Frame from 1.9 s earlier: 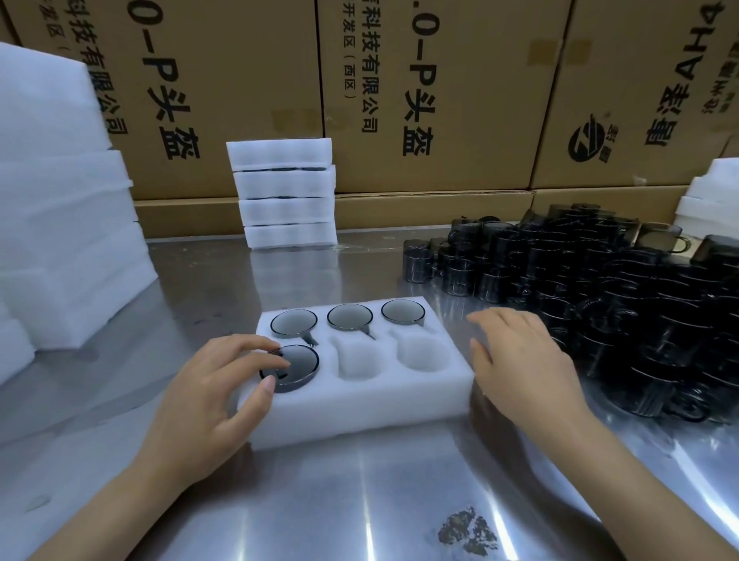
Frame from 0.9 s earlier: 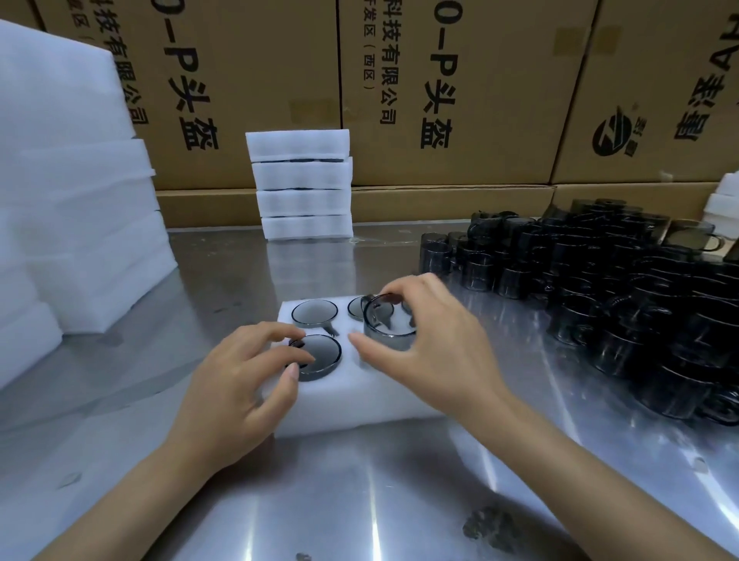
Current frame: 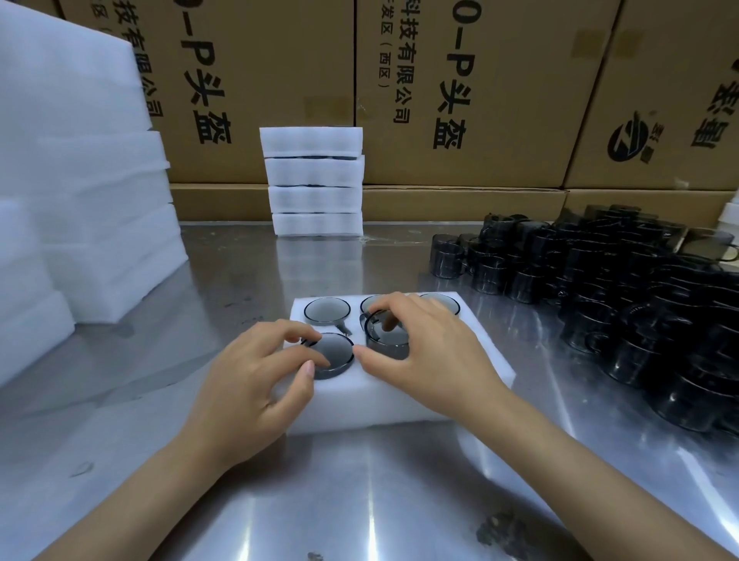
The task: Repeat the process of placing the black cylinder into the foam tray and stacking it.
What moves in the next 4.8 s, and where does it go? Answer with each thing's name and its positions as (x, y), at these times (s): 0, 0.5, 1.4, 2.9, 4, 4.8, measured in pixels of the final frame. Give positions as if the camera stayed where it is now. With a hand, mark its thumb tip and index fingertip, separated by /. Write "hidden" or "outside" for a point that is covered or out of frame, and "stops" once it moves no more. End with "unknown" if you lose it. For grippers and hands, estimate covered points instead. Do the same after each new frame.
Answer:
smoky black glass mug: (389, 337) (394, 345) (395, 351) stops
smoky black glass mug: hidden hidden hidden (518, 337) (500, 310) (464, 334)
left hand: (308, 359)/(322, 367) (369, 382)/(386, 326) (339, 365)/(344, 344) (338, 367)/(355, 340) (338, 360)/(352, 352) (338, 360)/(350, 351)
right hand: (352, 349)/(366, 312) (415, 347)/(390, 302) (553, 305)/(565, 277) (490, 338)/(496, 299) (464, 318)/(493, 289) (434, 335)/(441, 291)

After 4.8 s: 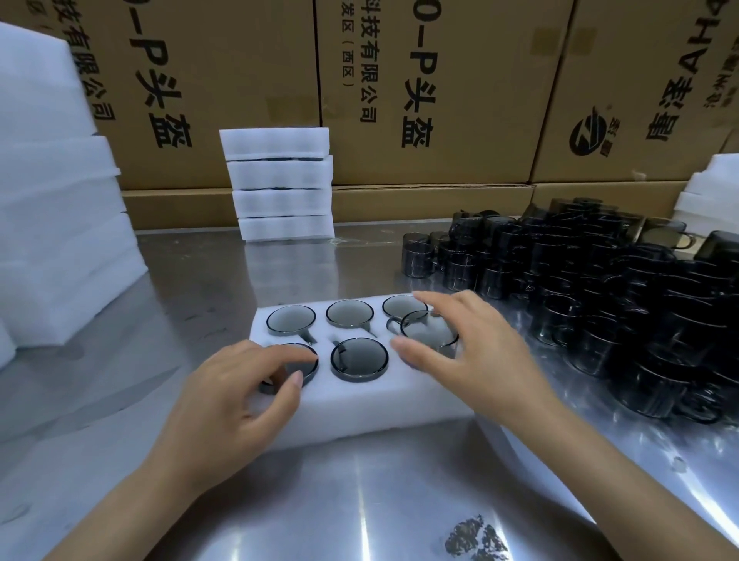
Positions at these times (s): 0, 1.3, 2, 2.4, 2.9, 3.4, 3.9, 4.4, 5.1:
white foam tray: (361, 377) (354, 367) (321, 201) (282, 101) (276, 105) (272, 108) stops
smoky black glass mug: (359, 359) (358, 356) (326, 182) (285, 82) hidden hidden hidden hidden hidden
smoky black glass mug: (428, 337) (420, 347) (381, 181) (328, 87) hidden hidden hidden hidden hidden
left hand: (297, 373)/(313, 362) (287, 347)/(299, 356) (241, 271)/(261, 266) (276, 295)/(284, 290) unknown
right hand: (397, 340)/(406, 293) (435, 336)/(409, 346) (380, 196)/(374, 204) (324, 93)/(336, 110) unknown

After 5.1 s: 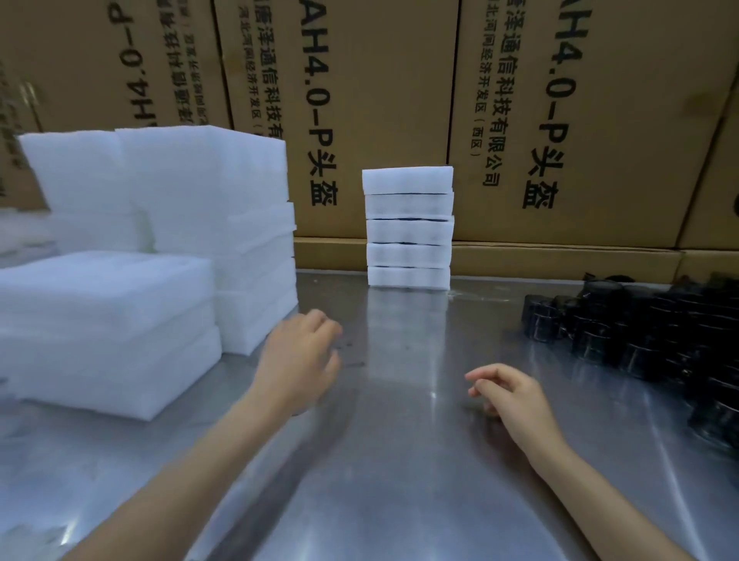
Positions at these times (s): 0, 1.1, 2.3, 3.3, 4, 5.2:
white foam tray: (102, 291) (449, 384) (527, 419) (539, 414) (533, 412) (533, 412)
smoky black glass mug: hidden hidden hidden (607, 349) (464, 346) (454, 357)
left hand: (329, 351)/(335, 334) (444, 413)/(481, 404) (417, 351)/(416, 347) (423, 362)/(429, 353) (433, 354)/(452, 346) (436, 342)/(453, 333)
right hand: (480, 383)/(466, 380) (558, 364)/(544, 357) (609, 370)/(601, 363) (584, 339)/(610, 368) (480, 359)/(481, 360) (474, 356)/(447, 320)

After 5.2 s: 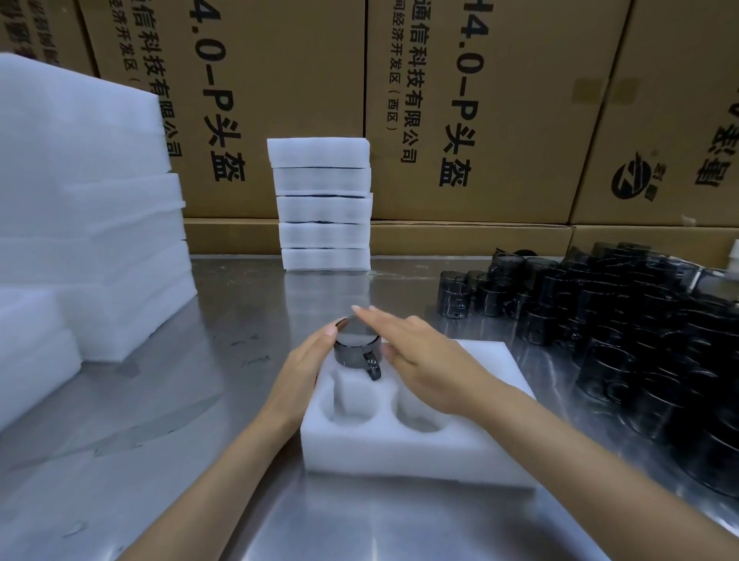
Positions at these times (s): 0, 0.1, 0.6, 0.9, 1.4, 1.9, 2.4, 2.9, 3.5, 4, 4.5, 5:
smoky black glass mug: hidden hidden hidden hidden hidden (459, 304) (451, 308) (419, 329) (416, 347) (420, 348) (419, 350) (415, 358)
left hand: (338, 329)/(360, 317) (330, 329)/(346, 309) (324, 351)/(347, 346) (316, 350)/(344, 344) (325, 349)/(344, 334) (337, 360)/(352, 362) (338, 360)/(353, 362) (338, 358)/(353, 363) (338, 361)/(353, 362) (342, 357)/(359, 352) (407, 395)/(413, 331) (410, 404)/(412, 352)
right hand: (379, 340)/(350, 303) (396, 333)/(367, 293) (385, 357)/(361, 334) (380, 345)/(366, 326) (455, 309)/(460, 287) (454, 314)/(457, 298) (448, 298)/(450, 308) (420, 319)/(428, 329) (408, 340)/(413, 348) (440, 309)/(411, 309) (430, 342)/(410, 311) (423, 365)/(404, 333)

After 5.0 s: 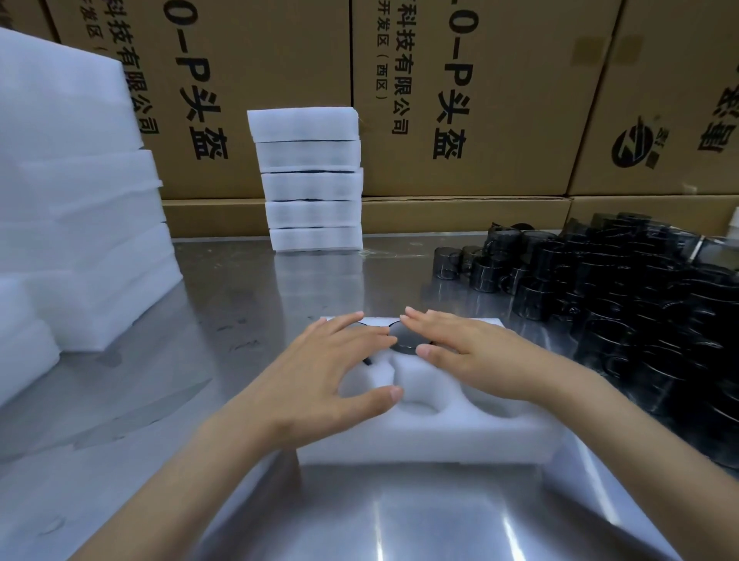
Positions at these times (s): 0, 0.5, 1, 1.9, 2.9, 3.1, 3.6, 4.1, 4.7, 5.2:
smoky black glass mug: (502, 245) (502, 245) (500, 241) (474, 245) (472, 321) (475, 324) (475, 326) (481, 328) (477, 340) (475, 341)
left hand: (401, 387)/(403, 332) (371, 353)/(392, 324) (335, 349)/(337, 306) (335, 346)/(344, 306) (334, 348)/(343, 310) (334, 349)/(342, 310) (335, 349)/(342, 311) (403, 342)/(412, 280) (478, 371)/(488, 322) (475, 364)/(480, 321)
right hand: (416, 345)/(395, 312) (409, 343)/(401, 310) (488, 237)/(499, 230) (478, 239)/(479, 243) (487, 324)/(485, 333) (492, 327)/(490, 338) (490, 332)/(488, 343) (517, 315)/(483, 282) (490, 339)/(463, 311) (485, 343)/(461, 315)

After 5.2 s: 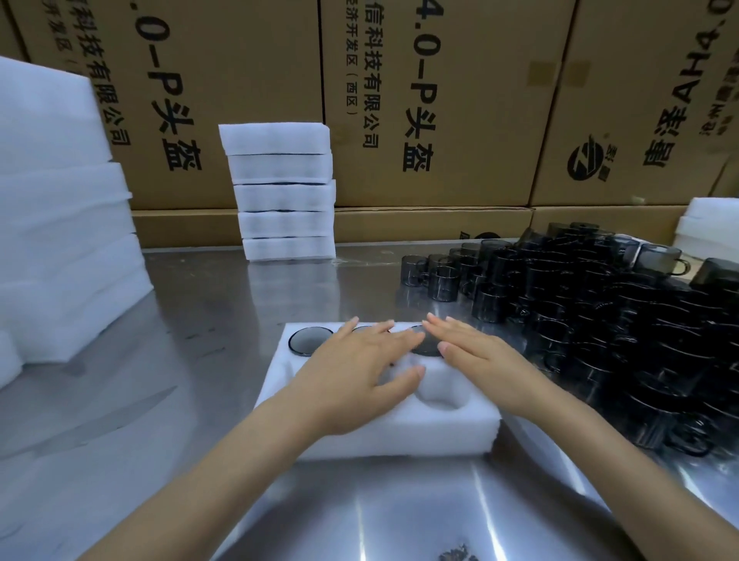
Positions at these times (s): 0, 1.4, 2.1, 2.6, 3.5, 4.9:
smoky black glass mug: hidden (432, 297) (387, 279) (305, 365) (304, 386) (309, 392)
left hand: (422, 362)/(430, 323) (297, 353)/(303, 318) (290, 346)/(297, 320) (285, 346)/(294, 320) (245, 397)/(281, 349) (312, 341)/(304, 306)
right hand: (438, 344)/(417, 318) (421, 295)/(428, 287) (358, 259)/(384, 274) (251, 388)/(284, 356) (299, 398)/(290, 330) (377, 297)/(376, 294)

